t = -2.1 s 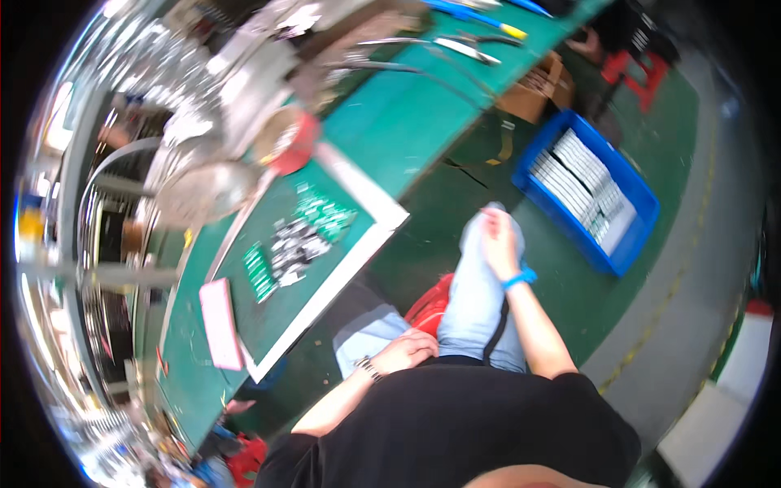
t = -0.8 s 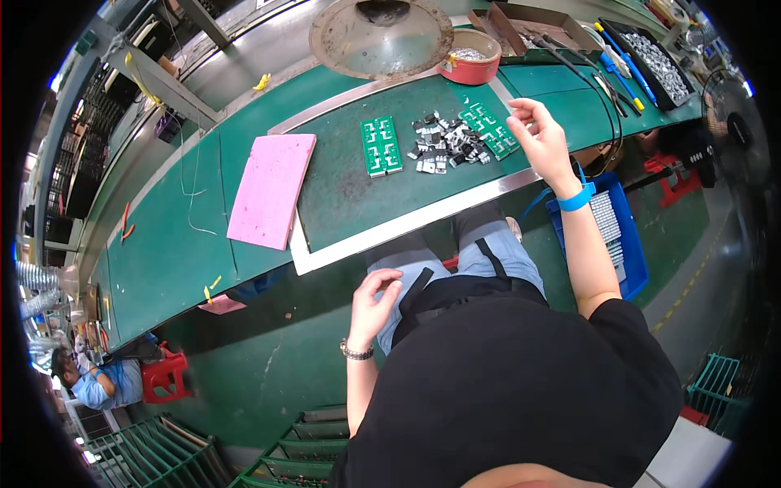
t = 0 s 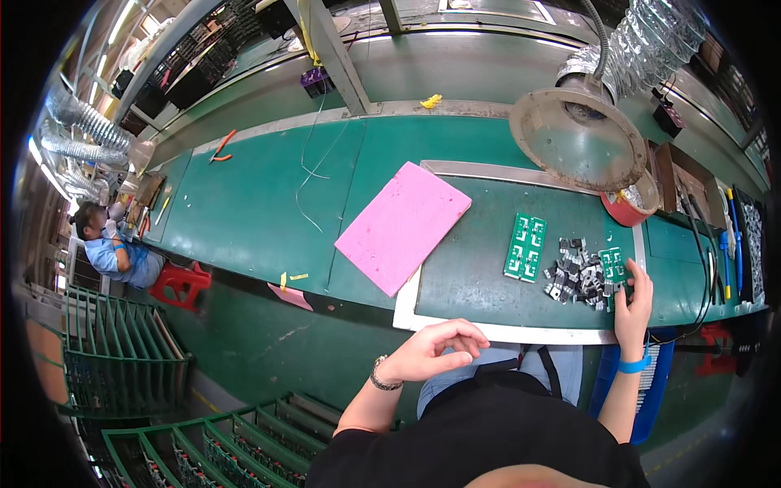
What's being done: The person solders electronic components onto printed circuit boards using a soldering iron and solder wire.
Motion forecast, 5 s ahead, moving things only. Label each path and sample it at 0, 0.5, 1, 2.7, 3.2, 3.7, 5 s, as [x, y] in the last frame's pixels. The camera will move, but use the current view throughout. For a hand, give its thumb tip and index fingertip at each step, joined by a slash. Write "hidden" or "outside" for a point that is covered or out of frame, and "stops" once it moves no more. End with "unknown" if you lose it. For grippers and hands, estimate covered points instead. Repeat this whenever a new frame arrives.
round fume extractor hood: [577, 140] [577, 140] [577, 140] [567, 190] [579, 198] stops
black transistor with metal tab: hidden hidden hidden hidden [552, 255] [517, 222] [505, 229]
black transistor with metal tab: hidden hidden hidden hidden [615, 236] [566, 228] [541, 234]
left hand: [468, 361]/[483, 342] [415, 286]/[411, 259] [444, 275]/[438, 242] [515, 141]/[505, 132] [557, 266]/[551, 247] [515, 214]/[520, 208] [502, 231]/[504, 222]
right hand: [623, 288]/[629, 262] [621, 280]/[633, 262] [621, 264]/[625, 252] [620, 212]/[624, 203] [618, 237]/[615, 223] [578, 230]/[573, 220] [547, 236]/[549, 229]

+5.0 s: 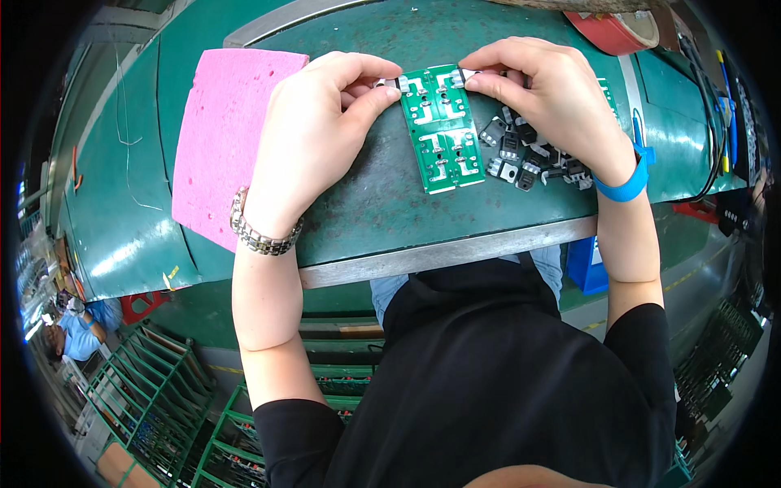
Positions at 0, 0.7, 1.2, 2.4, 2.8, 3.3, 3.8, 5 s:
black transistor with metal tab: hidden hidden hidden hidden [506, 89] [388, 88] [396, 101] [402, 110]
black transistor with metal tab: hidden hidden hidden [552, 103] [559, 102] [490, 114] [479, 104] [476, 104]
left hand: [387, 91]/[387, 73] [388, 99]/[387, 83] [383, 100]/[386, 84] [494, 131]/[502, 111] [495, 91]/[502, 78] [385, 85]/[390, 60] [382, 102]/[386, 84] [398, 121]/[400, 104]
right hand: [476, 80]/[478, 65] [470, 83]/[467, 62] [482, 79]/[483, 49] [558, 120]/[560, 100] [577, 99]/[564, 70] [495, 118]/[489, 95] [487, 109]/[485, 91] [485, 111]/[486, 95]

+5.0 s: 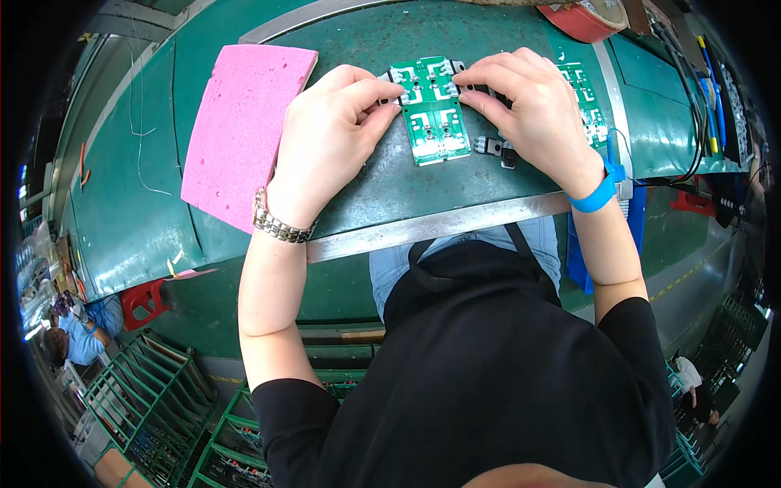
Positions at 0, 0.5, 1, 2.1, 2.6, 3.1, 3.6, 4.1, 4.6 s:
black transistor with metal tab: hidden hidden hidden hidden hidden hidden hidden [402, 89] [399, 126]
black transistor with metal tab: hidden hidden hidden hidden hidden hidden [580, 119] [562, 116] [464, 113]
left hand: [393, 107]/[394, 93] [386, 110]/[387, 86] [392, 112]/[385, 82] [377, 75]/[369, 53] [350, 71]/[349, 52] [334, 101]/[334, 84] [485, 144]/[522, 96] [395, 105]/[387, 78] [399, 135]/[395, 120]
right hand: [470, 97]/[470, 82] [503, 86]/[503, 63] [559, 304]/[555, 297] [544, 152]/[553, 122] [545, 127]/[551, 114] [543, 132]/[553, 124] [582, 123]/[567, 122] [570, 117]/[556, 93] [480, 110]/[475, 100]

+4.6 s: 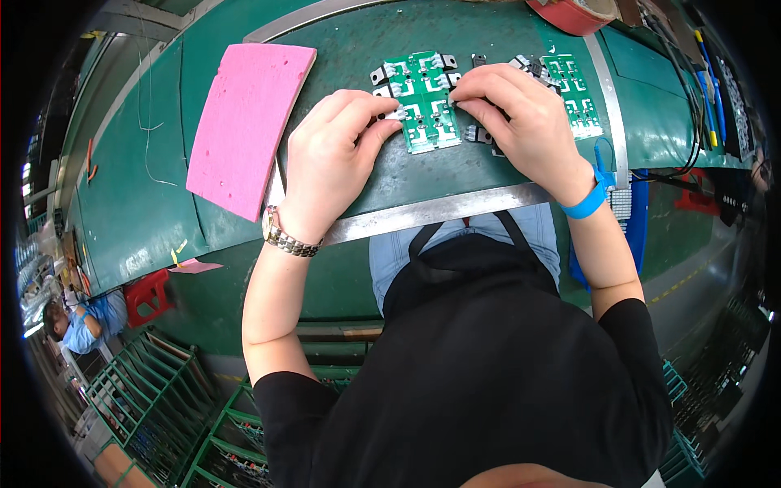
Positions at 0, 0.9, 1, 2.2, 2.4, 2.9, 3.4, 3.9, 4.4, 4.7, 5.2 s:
black transistor with metal tab: hidden hidden hidden hidden [483, 135] [483, 135] [492, 133] [352, 148] [371, 153] [381, 149] [404, 137]
black transistor with metal tab: hidden hidden hidden hidden hidden hidden [544, 124] [546, 113] [474, 119] [463, 124] [462, 129]
left hand: [393, 124]/[390, 110] [390, 122]/[391, 113] [390, 122]/[391, 113] [387, 128]/[395, 119] [387, 126]/[396, 119] [430, 144]/[445, 123] [478, 143]/[481, 128] [355, 155]/[353, 131] [378, 158]/[373, 122] [387, 155]/[373, 119] [395, 148]/[399, 128]
right hand: [470, 100]/[465, 90] [472, 105]/[467, 91] [472, 105]/[467, 92] [470, 112]/[464, 99] [489, 101]/[482, 83] [561, 134]/[559, 109] [546, 132]/[552, 120] [552, 121]/[552, 109] [487, 124]/[479, 108] [479, 124]/[473, 111] [474, 130]/[469, 117]

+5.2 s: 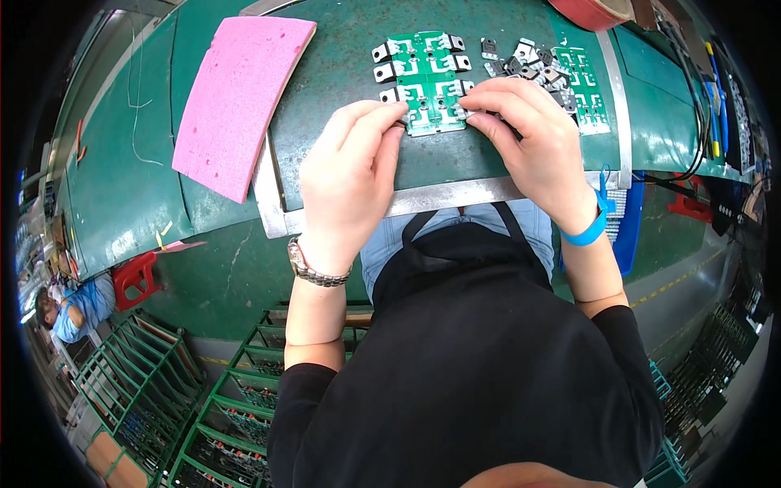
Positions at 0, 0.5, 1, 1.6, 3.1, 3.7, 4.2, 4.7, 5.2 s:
pink foam pad with beige backing: [242, 104] [242, 104] [242, 104] [242, 104] [217, 105] [417, 107] [416, 95] [431, 87] [370, 91]
green circuit board: [426, 83] [426, 83] [426, 83] [426, 83] [426, 83] hidden hidden hidden [346, 47]
left hand: [393, 129]/[399, 108] [395, 133]/[398, 113] [389, 132]/[397, 118] [390, 128]/[400, 119] [165, 222]/[142, 195] [408, 159]/[382, 106] [470, 179]/[453, 120] [461, 176]/[458, 130] [279, 85]/[285, 40]
right hand: [479, 116]/[475, 102] [478, 117]/[477, 105] [475, 121]/[474, 108] [476, 122]/[474, 110] [594, 127]/[597, 103] [403, 54]/[406, 23] [404, 56]/[408, 42] [439, 52]/[412, 15] [424, 70]/[400, 52]

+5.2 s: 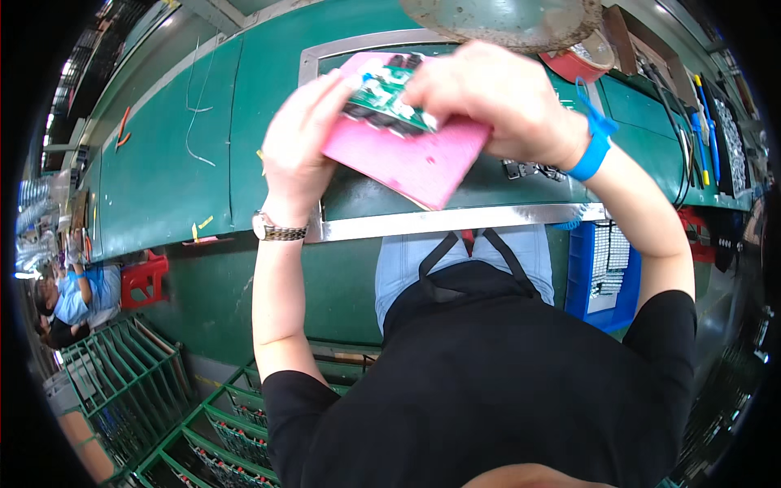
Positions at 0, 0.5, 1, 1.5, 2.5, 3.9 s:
pink foam pad with beige backing: [409, 128] [413, 150] [412, 134] [426, 129] stops
green circuit board: [394, 95] [421, 136] [420, 118] [433, 110] stops
black transistor with metal tab: hidden [442, 175] [453, 147] [466, 133] stops
black transistor with metal tab: hidden [456, 118] [459, 92] [458, 84] stops
black transistor with metal tab: hidden [421, 165] [432, 145] [448, 135] stops
black transistor with metal tab: hidden [434, 106] [439, 91] [439, 85] stops
black transistor with metal tab: hidden [401, 154] [408, 144] [427, 136] stops
black transistor with metal tab: hidden [382, 144] [387, 142] [408, 138] stops
left hand: [336, 117]/[350, 82] [356, 163]/[382, 116] [375, 192]/[374, 129] [394, 141]/[380, 79] [397, 146]/[405, 92] [405, 154]/[410, 66]
right hand: [446, 116]/[432, 102] [480, 170]/[464, 161] [489, 137]/[470, 129] [476, 135]/[470, 74] [475, 135]/[470, 79] [464, 128]/[454, 58]

